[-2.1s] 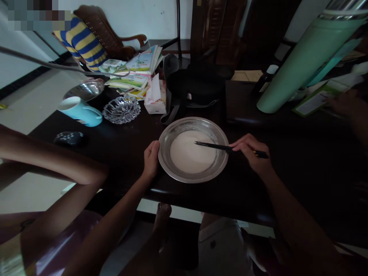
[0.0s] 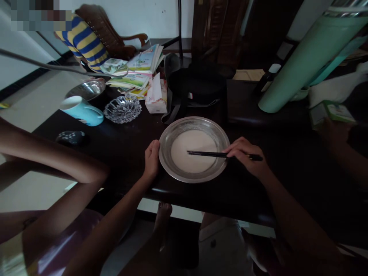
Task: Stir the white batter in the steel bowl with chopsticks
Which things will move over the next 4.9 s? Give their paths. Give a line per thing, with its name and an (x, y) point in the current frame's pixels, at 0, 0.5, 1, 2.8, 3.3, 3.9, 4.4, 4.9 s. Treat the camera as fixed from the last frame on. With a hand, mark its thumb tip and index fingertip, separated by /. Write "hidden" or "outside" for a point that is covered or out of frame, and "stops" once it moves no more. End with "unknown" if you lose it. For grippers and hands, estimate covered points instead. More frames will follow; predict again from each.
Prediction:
pair of black chopsticks: (225, 155) (233, 150) (229, 154) (227, 153) (237, 153) (238, 150) (226, 156) (238, 150)
left hand: (159, 139)/(157, 152) (195, 218)/(199, 210) (169, 205)/(173, 201) (229, 255)/(241, 249) (146, 137)/(149, 129) (159, 139)/(167, 136) stops
right hand: (234, 151)/(229, 158) (241, 144)/(234, 153) (237, 148)/(232, 157) (235, 153)/(232, 157) (243, 145)/(237, 157) (244, 145)/(238, 155) (235, 151)/(230, 158) (244, 144)/(237, 154)

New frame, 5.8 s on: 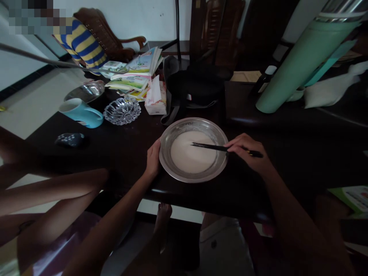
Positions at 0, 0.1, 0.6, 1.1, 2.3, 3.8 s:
pair of black chopsticks: (228, 150) (239, 150) (224, 155) (241, 154) (232, 149) (227, 156)
right hand: (235, 149)/(231, 154) (244, 142)/(238, 154) (233, 153)/(230, 157) (247, 143)/(240, 156) (239, 147)/(234, 154) (236, 151)/(232, 158)

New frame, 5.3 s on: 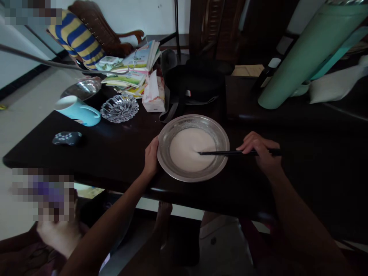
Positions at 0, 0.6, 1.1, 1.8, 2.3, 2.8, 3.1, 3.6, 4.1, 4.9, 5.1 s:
pair of black chopsticks: (240, 153) (240, 149) (223, 151) (227, 148) (227, 155) (231, 150) (229, 149) (226, 155) (235, 147) (227, 154) (234, 149)
right hand: (247, 142)/(239, 155) (245, 141)/(238, 152) (233, 150)/(230, 155) (235, 146)/(231, 153) (237, 146)/(232, 156) (238, 145)/(232, 154) (237, 146)/(232, 154) (235, 147)/(231, 156) (240, 142)/(234, 151) (235, 146)/(230, 155) (239, 142)/(233, 153)

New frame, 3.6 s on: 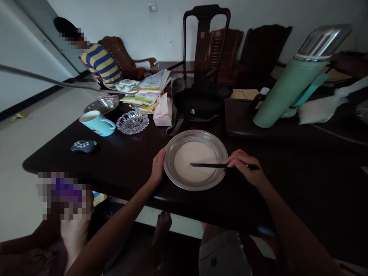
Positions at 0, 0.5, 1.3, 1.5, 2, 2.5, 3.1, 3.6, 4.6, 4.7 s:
pair of black chopsticks: (225, 166) (233, 160) (226, 165) (232, 161) (224, 164) (234, 165) (235, 165) (225, 163) (230, 161) (236, 164)
left hand: (165, 149)/(171, 147) (164, 150)/(171, 147) (165, 150)/(172, 147) (165, 150)/(172, 147) (164, 150)/(171, 146) (165, 149)/(172, 148) (164, 150)/(172, 148) (120, 172)/(140, 162) (164, 150)/(172, 148) (164, 150)/(172, 148)

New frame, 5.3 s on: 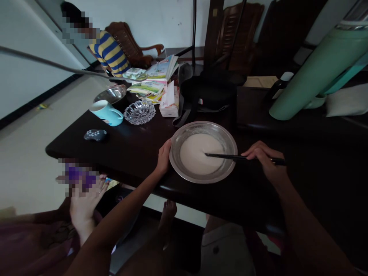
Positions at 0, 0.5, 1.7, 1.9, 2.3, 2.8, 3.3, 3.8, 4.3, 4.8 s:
pair of black chopsticks: (246, 158) (235, 155) (233, 157) (244, 157) (233, 158) (246, 156) (233, 161) (245, 155) (231, 158) (248, 158)
left hand: (170, 140)/(178, 140) (170, 140)/(178, 139) (170, 140)/(178, 139) (171, 140)/(178, 139) (172, 139)/(180, 138) (127, 168)/(138, 155) (170, 141)/(178, 139) (170, 140)/(178, 139) (135, 161)/(146, 153) (170, 141)/(176, 140)
right hand: (249, 150)/(243, 160) (242, 154)/(237, 160) (240, 156)/(237, 160) (247, 150)/(241, 159) (240, 155)/(237, 160) (250, 149)/(243, 160) (242, 156)/(238, 163) (248, 150)/(242, 158) (238, 157)/(236, 161) (252, 149)/(244, 161)

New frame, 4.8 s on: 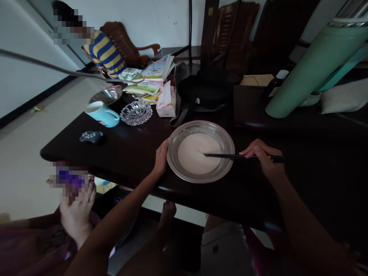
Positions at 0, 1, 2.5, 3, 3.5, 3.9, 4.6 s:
pair of black chopsticks: (244, 157) (243, 158) (240, 155) (230, 158) (243, 157) (237, 159) (230, 157)
right hand: (248, 148)/(241, 159) (246, 150)/(240, 160) (242, 151)/(237, 159) (238, 153)/(234, 160) (247, 148)/(240, 159) (243, 150)/(238, 160) (240, 153)/(236, 160)

